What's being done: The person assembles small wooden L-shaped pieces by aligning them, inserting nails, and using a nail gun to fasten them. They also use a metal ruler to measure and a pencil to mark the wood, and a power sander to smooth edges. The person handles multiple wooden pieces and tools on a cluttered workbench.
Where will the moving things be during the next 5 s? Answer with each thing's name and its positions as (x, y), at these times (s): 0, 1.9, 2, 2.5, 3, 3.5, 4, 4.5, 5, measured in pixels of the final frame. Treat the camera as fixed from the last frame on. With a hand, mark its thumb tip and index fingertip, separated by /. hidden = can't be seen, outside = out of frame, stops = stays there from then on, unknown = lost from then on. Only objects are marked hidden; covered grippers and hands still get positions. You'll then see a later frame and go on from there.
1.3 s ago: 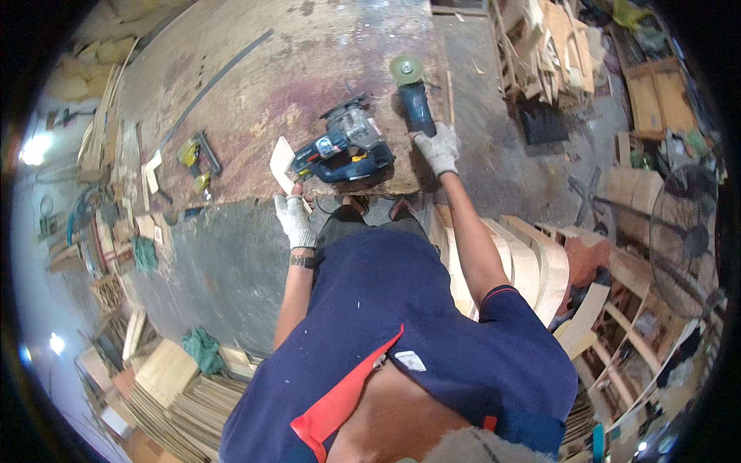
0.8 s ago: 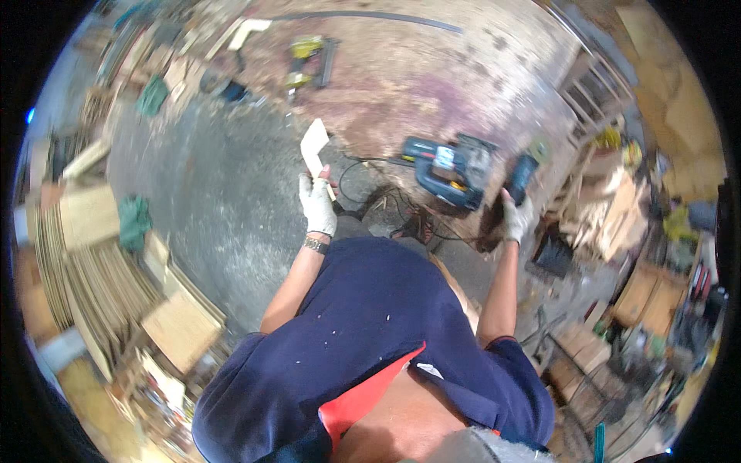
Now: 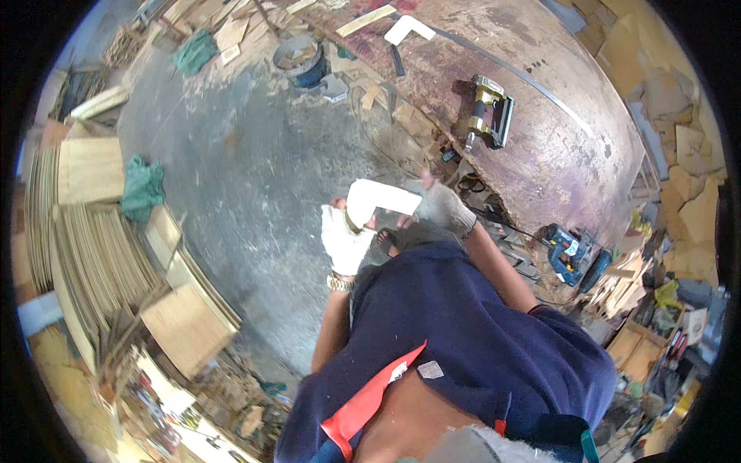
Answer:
L-shaped plywood piece: (373, 196) (482, 53) (485, 54) (498, 41) (476, 29) stops
flat plywood strip: (366, 20) (421, 17) (423, 18) (440, 41) (435, 37) (434, 42) (434, 41) (434, 40) (430, 34)
left hand: (372, 215)/(341, 196) (424, 18)/(430, 19) (426, 16)/(432, 17) (437, 46)/(444, 47) (439, 39)/(446, 41) (432, 40)/(440, 43) (431, 40)/(433, 42) (431, 38)/(431, 40) (439, 20)/(437, 28)
right hand: (422, 174)/(394, 193) (467, 55)/(470, 57) (471, 55)/(473, 56) (476, 41)/(474, 47) (455, 33)/(455, 42) stops

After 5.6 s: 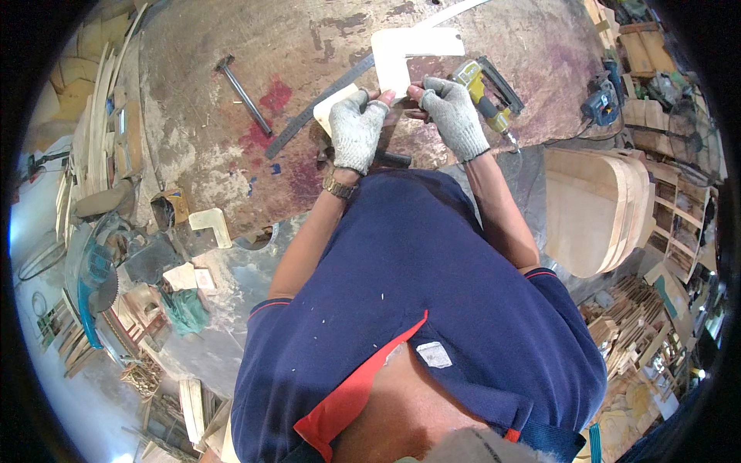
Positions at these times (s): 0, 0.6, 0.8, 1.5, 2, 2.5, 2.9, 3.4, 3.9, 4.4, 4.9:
yellow-green nail gun: (487, 93) (487, 93) (487, 93) (487, 93) (487, 93) (482, 86) (491, 95) (491, 95) (482, 86) (486, 86) (483, 117)
left hand: (390, 94)/(387, 96) (386, 82)/(381, 80) (389, 84)/(384, 85) (391, 84)/(385, 85) (389, 85)/(383, 87) (388, 83)/(382, 82) (386, 82)/(380, 81) (390, 89)/(384, 90) (389, 86)/(383, 83) (390, 86)/(382, 82) (397, 92)/(386, 88)
right hand: (409, 88)/(407, 95) (406, 90)/(406, 94) (412, 93)/(411, 85) (418, 104)/(404, 92) (431, 93)/(430, 78) (466, 106)/(484, 75) (416, 108)/(406, 89) (417, 109)/(407, 97) (464, 93)/(475, 77) (481, 102)/(489, 90) (484, 134)/(489, 103)

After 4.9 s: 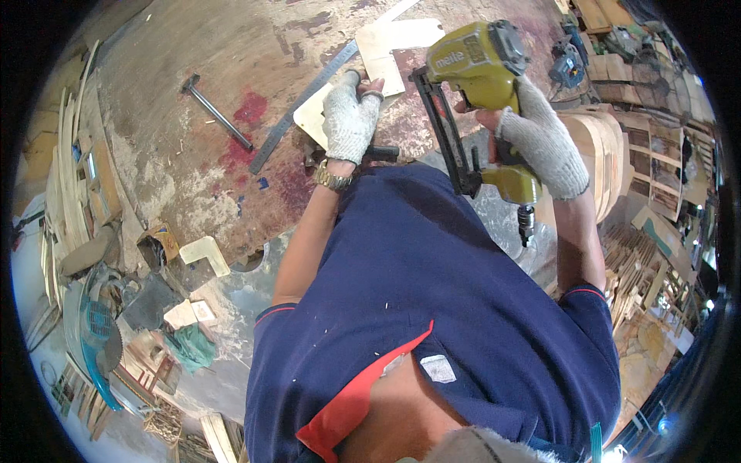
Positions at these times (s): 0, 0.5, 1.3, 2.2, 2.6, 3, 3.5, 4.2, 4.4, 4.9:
L-shaped plywood piece: (382, 41) (387, 41) (385, 42) (377, 48) (375, 53) (377, 51) (378, 51) (378, 51) (377, 55) (378, 64)
yellow-green nail gun: (480, 98) (460, 106) (494, 98) (492, 113) (491, 115) (462, 127) (451, 124) (499, 88) (478, 70) (465, 104)
left hand: (380, 84)/(367, 82) (386, 83)/(372, 79) (383, 83)/(369, 79) (393, 119)/(387, 80) (388, 118)/(383, 85) (400, 127)/(388, 86) (396, 127)/(389, 85) (397, 122)/(384, 83) (395, 119)/(383, 87) (375, 126)/(366, 95)
right hand: (485, 115)/(482, 84) (456, 119)/(458, 89) (491, 108)/(493, 83) (490, 130)/(489, 104) (490, 133)/(489, 104) (469, 151)/(465, 95) (458, 148)/(453, 92) (497, 99)/(501, 71) (472, 82)/(480, 62) (449, 40)/(427, 47)

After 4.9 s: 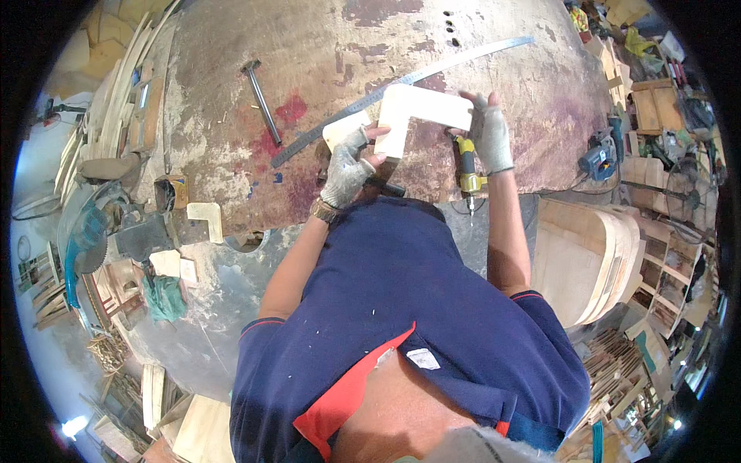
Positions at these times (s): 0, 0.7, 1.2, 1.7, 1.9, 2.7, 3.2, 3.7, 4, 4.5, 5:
L-shaped plywood piece: (408, 104) (429, 107) hidden hidden hidden hidden hidden hidden hidden (421, 128) (421, 128)
flat plywood strip: (381, 166) (365, 98) hidden hidden hidden hidden hidden hidden hidden (370, 100) (370, 100)
small stack of plywood strips: hidden hidden hidden hidden hidden outside outside outside outside (379, 436) (330, 408)
left hand: (384, 159)/(386, 128) (346, 262)/(333, 251) (371, 367)/(360, 365) (433, 431)/(426, 424) (436, 433)/(428, 426) outside outside outside (387, 457)/(386, 448) (365, 408)/(371, 398) (337, 375)/(346, 369)
right hand: (480, 100)/(461, 101) (441, 117)/(430, 119) (370, 193)/(365, 207) (359, 339)/(360, 330) (370, 327)/(367, 317) (372, 386)/(370, 379) (406, 395)/(406, 389) outside outside/(401, 462) (392, 427)/(389, 422) (366, 390)/(361, 394)

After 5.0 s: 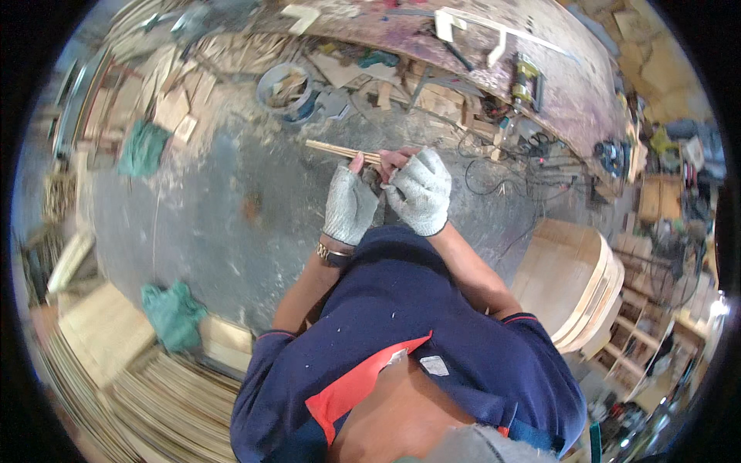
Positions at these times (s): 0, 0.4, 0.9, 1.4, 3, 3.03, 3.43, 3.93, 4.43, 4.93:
L-shaped plywood piece: (499, 49) (499, 49) (499, 49) (495, 58) (512, 10) (512, 9) (506, 8) stops
flat plywood strip: (475, 20) (475, 20) (475, 20) (465, 29) (479, 1) (479, 0) outside (471, 0) stops
small stack of plywood strips: (345, 152) (402, 41) (398, 9) (424, 15) (488, 34) (487, 33) (490, 30) stops
left hand: (356, 158)/(370, 157) (391, 62)/(398, 62) (408, 42)/(403, 33) (401, 22)/(412, 26) (477, 43)/(473, 43) (477, 43)/(472, 43) (481, 41)/(472, 39) stops
right hand: (388, 183)/(387, 175) (430, 70)/(436, 69) (458, 51)/(463, 54) (479, 71)/(489, 83) (511, 30)/(507, 32) (509, 29)/(505, 30) (507, 29)/(503, 29) (508, 29)/(504, 29) (504, 31)/(502, 35) (502, 28)/(499, 29)

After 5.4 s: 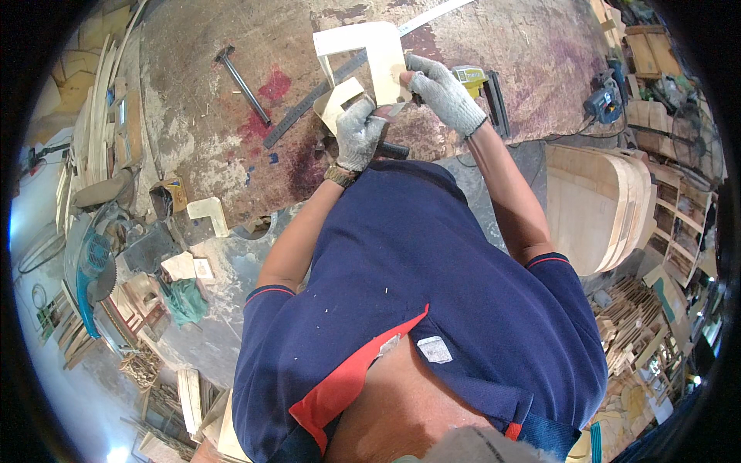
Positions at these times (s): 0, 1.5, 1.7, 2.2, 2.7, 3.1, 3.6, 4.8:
L-shaped plywood piece: (379, 42) (387, 40) (384, 42) (383, 44) (383, 45) (394, 50) (438, 45) (443, 53)
flat plywood strip: (326, 71) (329, 68) (327, 71) (326, 73) (327, 74) (337, 73) (374, 65) (377, 67)
small stack of plywood strips: (389, 110) (393, 108) (394, 109) (392, 112) (394, 113) (398, 120) (423, 115) (427, 118)
left hand: (388, 107)/(377, 117) (384, 111)/(378, 109) (382, 114)/(379, 104) (392, 112)/(387, 93) (391, 115)/(388, 97) (389, 123)/(390, 103) (415, 115)/(423, 98) (419, 119)/(428, 99)
right hand: (401, 77)/(395, 66) (410, 75)/(401, 67) (408, 74)/(397, 65) (405, 78)/(405, 65) (408, 77)/(402, 71) (414, 87)/(405, 86) (453, 87)/(444, 90) (456, 96)/(449, 87)

